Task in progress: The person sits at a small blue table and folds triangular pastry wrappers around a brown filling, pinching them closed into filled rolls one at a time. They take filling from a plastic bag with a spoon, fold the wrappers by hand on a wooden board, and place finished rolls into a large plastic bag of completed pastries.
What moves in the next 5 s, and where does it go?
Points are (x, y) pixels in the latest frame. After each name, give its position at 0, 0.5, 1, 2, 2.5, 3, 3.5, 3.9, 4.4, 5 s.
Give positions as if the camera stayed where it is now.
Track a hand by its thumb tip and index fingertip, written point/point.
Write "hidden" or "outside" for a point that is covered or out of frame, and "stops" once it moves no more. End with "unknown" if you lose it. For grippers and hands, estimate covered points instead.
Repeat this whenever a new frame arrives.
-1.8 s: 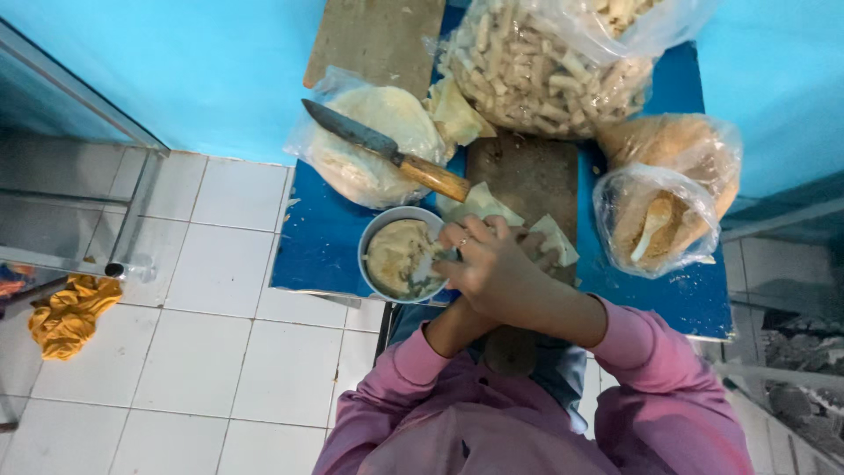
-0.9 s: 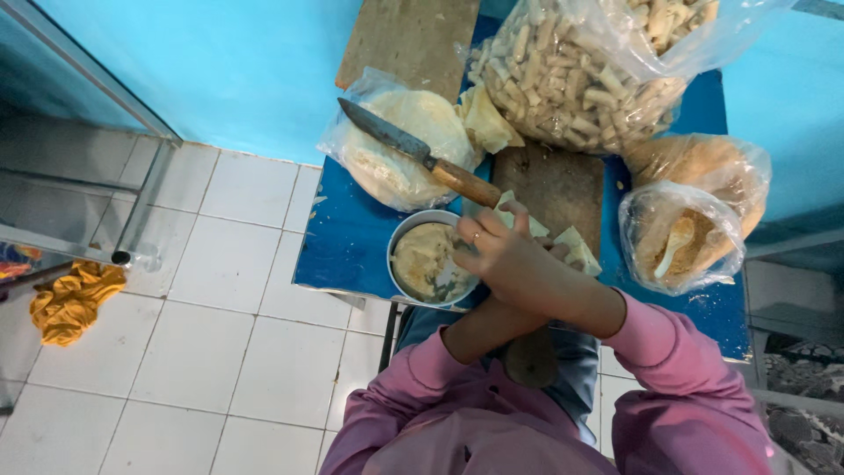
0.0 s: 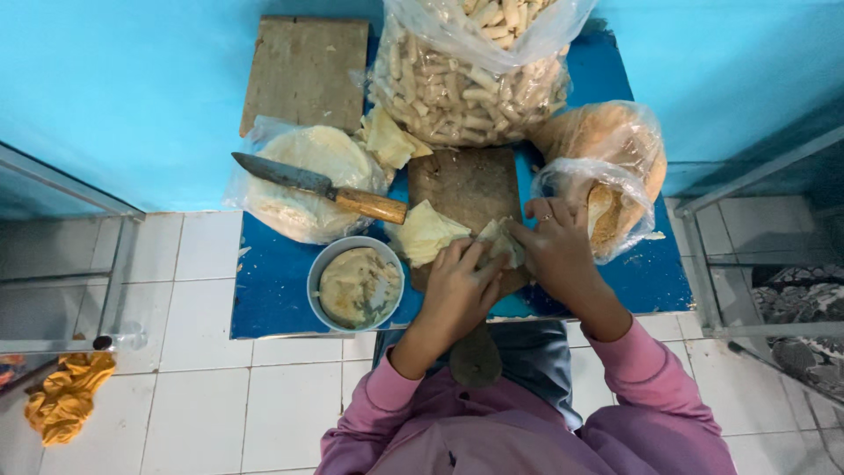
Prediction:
small white plastic spoon: (596, 211) (596, 211) (596, 211) (622, 209) (623, 219) (617, 229) (524, 250) (520, 254) (611, 222) (603, 234)
left hand: (498, 279)/(504, 257) (485, 276)/(490, 251) (481, 270)/(480, 243) (502, 251)/(488, 235) (478, 264)/(477, 242) (493, 264)/(484, 241) (485, 255)/(482, 238) (496, 249)/(491, 236) (504, 246)/(497, 235) (502, 245)/(500, 239)
right hand: (518, 248)/(508, 227) (569, 233)/(562, 211) (585, 256)/(609, 233) (643, 226)/(694, 207) (659, 235)/(702, 220) (676, 247)/(717, 234) (577, 263)/(602, 248) (570, 281)/(584, 278) (646, 245)/(658, 233) (523, 267)/(525, 247)

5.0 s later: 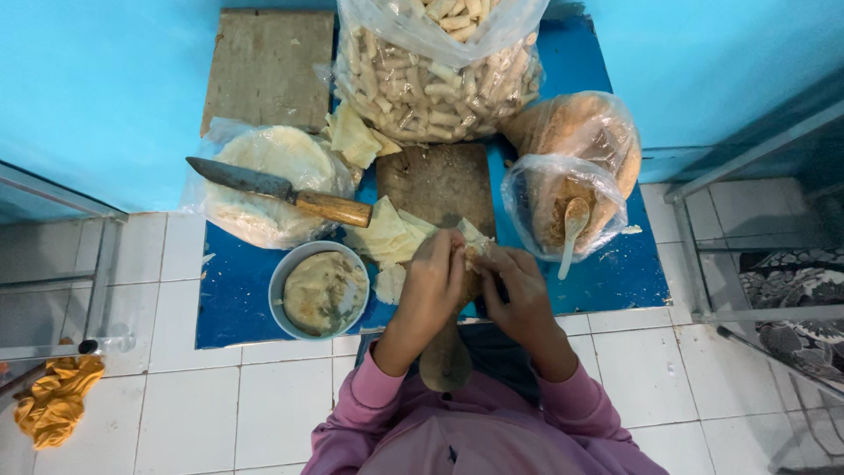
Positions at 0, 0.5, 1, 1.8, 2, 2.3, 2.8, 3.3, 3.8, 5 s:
left hand: (461, 250)/(458, 243) (459, 259)/(465, 249) (463, 269)/(472, 254) (459, 265)/(463, 252) (457, 267)/(463, 255) (456, 269)/(463, 256) (458, 272)/(462, 258) (455, 270)/(461, 254) (452, 261)/(461, 253) (457, 260)/(464, 253)
right hand: (486, 271)/(485, 251) (490, 259)/(503, 239) (485, 251)/(509, 211) (472, 264)/(494, 231) (476, 269)/(499, 227) (478, 271)/(476, 236) (476, 270)/(471, 233) (471, 262)/(485, 207) (476, 256)/(483, 209) (475, 256)/(476, 227)

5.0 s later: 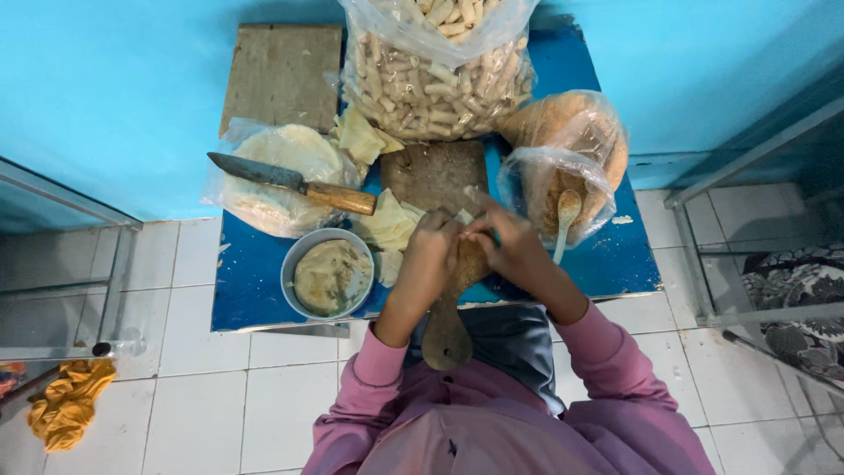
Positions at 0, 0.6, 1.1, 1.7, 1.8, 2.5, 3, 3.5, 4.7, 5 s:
triangular pastry wrapper: (464, 223) (468, 226) (463, 221) (457, 212) (463, 204) (485, 81) hidden hidden hidden hidden
torn pastry wrapper scrap: (389, 267) (389, 267) (389, 267) (389, 267) (389, 267) (389, 267) (383, 272) (382, 173) stops
round bowl of paste: (327, 274) (327, 274) (327, 274) (327, 274) (327, 274) (298, 283) (290, 286) stops
left hand: (455, 237)/(461, 230) (455, 229)/(462, 222) (457, 224)/(458, 216) (437, 244)/(437, 221) (410, 286)/(397, 260) (332, 313)/(248, 263) (327, 309)/(261, 290) (344, 318)/(299, 301) (437, 273)/(443, 261) (439, 275)/(441, 263)
right hand: (472, 236)/(472, 207) (478, 225)/(470, 191) (478, 224)/(461, 189) (469, 224)/(462, 171) (470, 214)/(486, 162) (494, 113)/(500, 27) (387, 286)/(363, 263) (390, 221)/(369, 185) (489, 253)/(469, 234) (417, 192)/(398, 163)

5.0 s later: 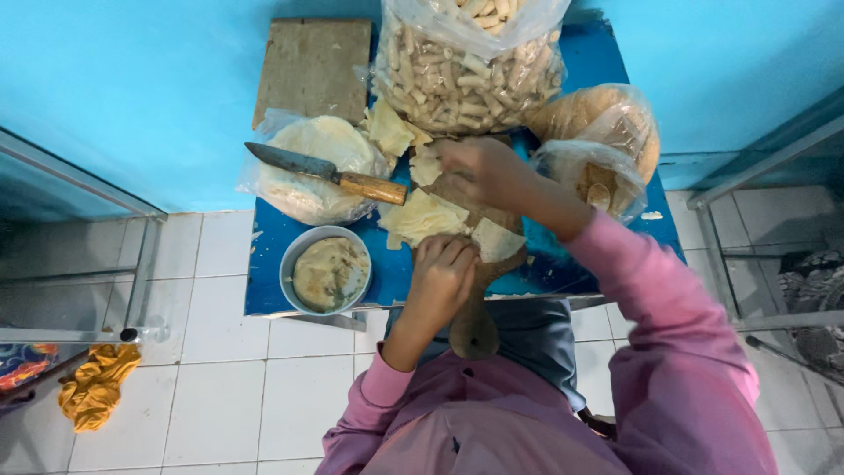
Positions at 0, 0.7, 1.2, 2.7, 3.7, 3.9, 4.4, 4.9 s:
torn pastry wrapper scrap: (425, 165) (429, 171) (480, 266) (537, 314) (505, 252) (500, 253) (500, 246) (496, 247)
left hand: (474, 264)/(476, 252) (447, 249)/(446, 237) (475, 274)/(472, 240) (459, 258)/(458, 252) (503, 257)/(498, 237) (490, 246)/(493, 239) (487, 248)/(482, 245) (480, 250)/(477, 237)
right hand: (454, 182)/(436, 153) (440, 170)/(417, 126) (495, 263)/(487, 237) (527, 305)/(543, 240) (507, 262)/(523, 195) (508, 262)/(518, 198) (511, 244)/(519, 193) (512, 238)/(509, 207)

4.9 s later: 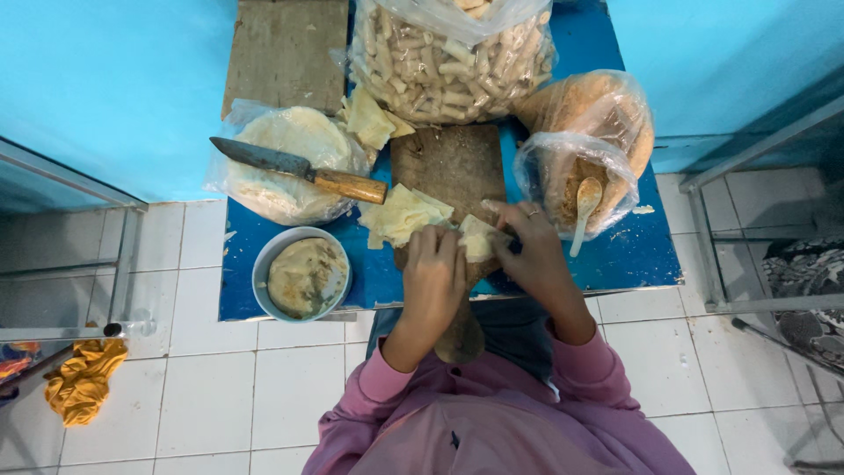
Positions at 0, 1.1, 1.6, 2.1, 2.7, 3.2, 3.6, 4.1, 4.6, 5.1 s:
small white plastic spoon: (584, 211) (584, 211) (592, 198) (611, 203) (568, 215) (507, 233) (503, 230) (547, 221) (608, 206) (608, 206)
triangular pastry wrapper: (477, 239) (483, 238) (483, 238) (483, 238) (483, 238) (490, 234) stops
left hand: (461, 251)/(458, 237) (463, 258)/(465, 236) (465, 258)/(466, 238) (467, 257)/(466, 239) (458, 260)/(452, 244) (468, 245)/(465, 241) (473, 241)/(467, 237) (473, 244)/(468, 231) (482, 242)/(479, 232) (479, 247)/(486, 231)
right hand: (495, 237)/(491, 204) (535, 230)/(518, 211) (595, 218)/(616, 203) (629, 210)/(656, 186) (621, 225)/(643, 202) (547, 244)/(569, 217) (547, 246)/(569, 223) (590, 234)/(614, 213) (566, 231)/(575, 213) (510, 238)/(521, 205)

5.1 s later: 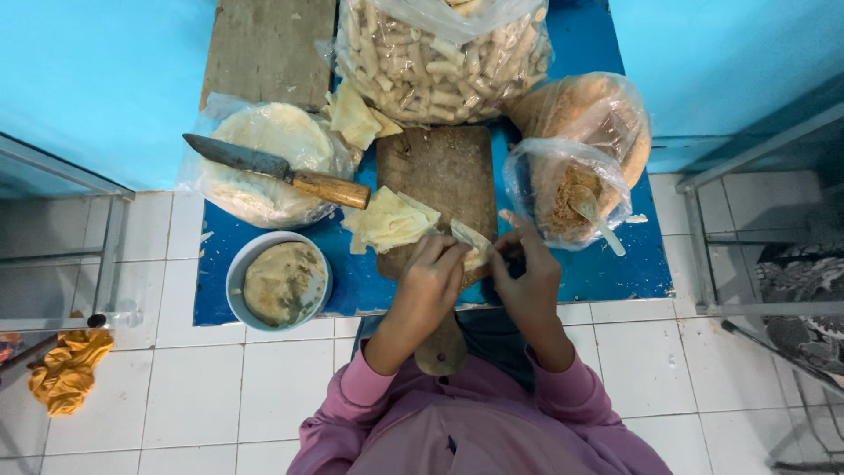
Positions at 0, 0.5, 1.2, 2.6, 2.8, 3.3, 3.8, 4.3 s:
triangular pastry wrapper: (471, 245) (465, 245) (458, 240) (456, 232) (455, 228) (455, 229) (453, 226) (455, 278)
left hand: (460, 263)/(468, 247) (461, 260)/(462, 249) (463, 278)/(459, 257) (451, 250)/(452, 240) (451, 250)/(455, 241) (450, 248)/(452, 236) (436, 244)/(436, 221) (464, 294)/(423, 229)
right hand: (493, 252)/(505, 219) (478, 254)/(489, 221) (476, 268)/(465, 240) (470, 242)/(464, 216) (472, 243)/(468, 221) (468, 236)/(465, 216) (455, 231)/(462, 209) (461, 284)/(442, 220)

